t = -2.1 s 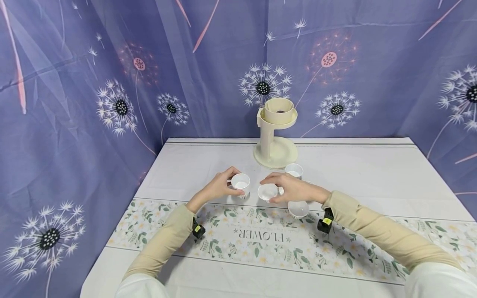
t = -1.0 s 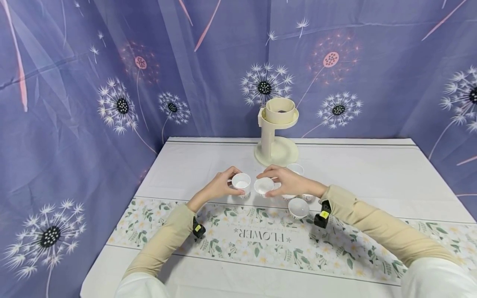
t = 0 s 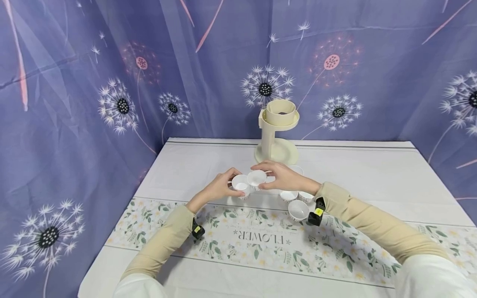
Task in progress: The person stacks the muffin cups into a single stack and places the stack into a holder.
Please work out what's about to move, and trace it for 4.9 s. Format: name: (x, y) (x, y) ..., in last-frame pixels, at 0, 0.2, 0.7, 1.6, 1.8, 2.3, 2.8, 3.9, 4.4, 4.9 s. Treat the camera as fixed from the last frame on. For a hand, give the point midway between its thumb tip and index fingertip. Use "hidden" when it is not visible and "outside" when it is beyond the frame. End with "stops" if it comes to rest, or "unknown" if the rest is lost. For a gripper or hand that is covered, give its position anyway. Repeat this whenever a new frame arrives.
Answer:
white fluted muffin cup: (256, 179) (255, 178) (251, 177) (245, 178) (243, 178) (241, 180) stops
right hand: (257, 178) (256, 177) (252, 176) (245, 177) (244, 178) (241, 179) (243, 181) (249, 180) (256, 175) (264, 177)

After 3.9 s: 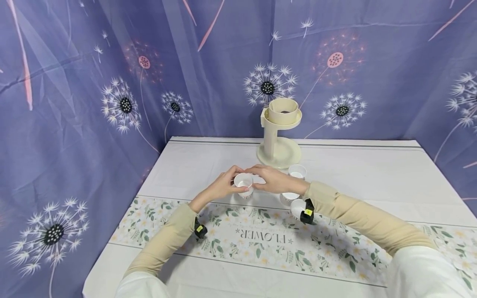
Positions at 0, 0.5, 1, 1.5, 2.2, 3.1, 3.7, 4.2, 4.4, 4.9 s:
white fluted muffin cup: (291, 195) (291, 195) (291, 195) (291, 195) (291, 195) (290, 191) (288, 192) (287, 191) (285, 191) (283, 190)
right hand: (251, 179) (258, 175) (267, 177) (274, 178) (283, 183) (286, 189) (286, 191) (286, 190) (285, 190) (282, 189)

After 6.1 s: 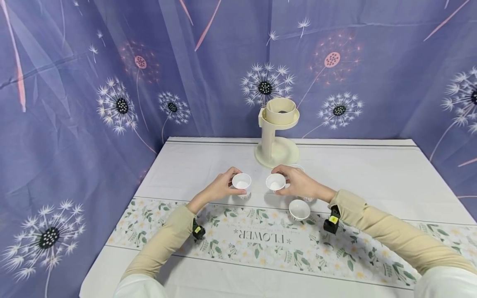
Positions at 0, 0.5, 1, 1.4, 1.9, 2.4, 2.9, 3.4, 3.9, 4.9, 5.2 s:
white fluted muffin cup: (276, 183) (273, 181) (269, 180) (266, 178) (264, 177) (259, 175) (255, 176) (252, 176) (249, 176) (241, 177) (241, 179)
right hand: (276, 183) (273, 181) (270, 179) (268, 177) (265, 176) (261, 174) (256, 174) (254, 175) (250, 176) (243, 177) (244, 179)

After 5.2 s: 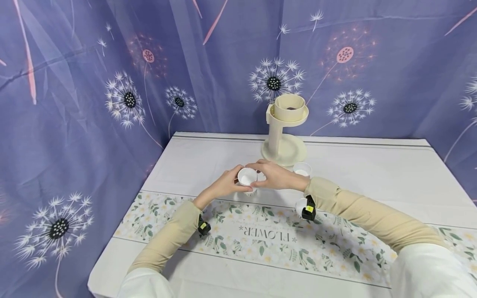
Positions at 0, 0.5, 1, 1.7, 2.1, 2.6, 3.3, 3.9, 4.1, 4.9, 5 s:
white fluted muffin cup: (302, 171) (302, 171) (302, 171) (302, 171) (302, 171) (302, 171) (303, 171) (301, 171) (299, 169) (290, 169) (289, 169)
right hand: (251, 176) (254, 175) (267, 175) (284, 170) (294, 164) (302, 166) (306, 170) (303, 170) (302, 168) (292, 169) (291, 169)

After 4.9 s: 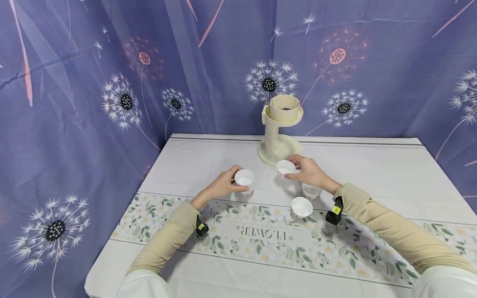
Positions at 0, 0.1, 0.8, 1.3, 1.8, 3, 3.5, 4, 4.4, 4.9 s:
white fluted muffin cup: (285, 168) (284, 168) (276, 168) (272, 166) (269, 167) (258, 168) (254, 170) (248, 172) (245, 172) (244, 175)
right hand: (288, 169) (287, 169) (277, 168) (274, 166) (270, 166) (260, 166) (256, 169) (249, 170) (246, 171) (245, 174)

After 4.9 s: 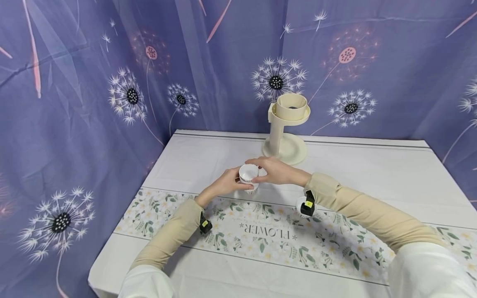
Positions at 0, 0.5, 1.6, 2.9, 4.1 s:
right hand: (251, 172) (257, 173) (275, 172) (303, 169) (315, 187)

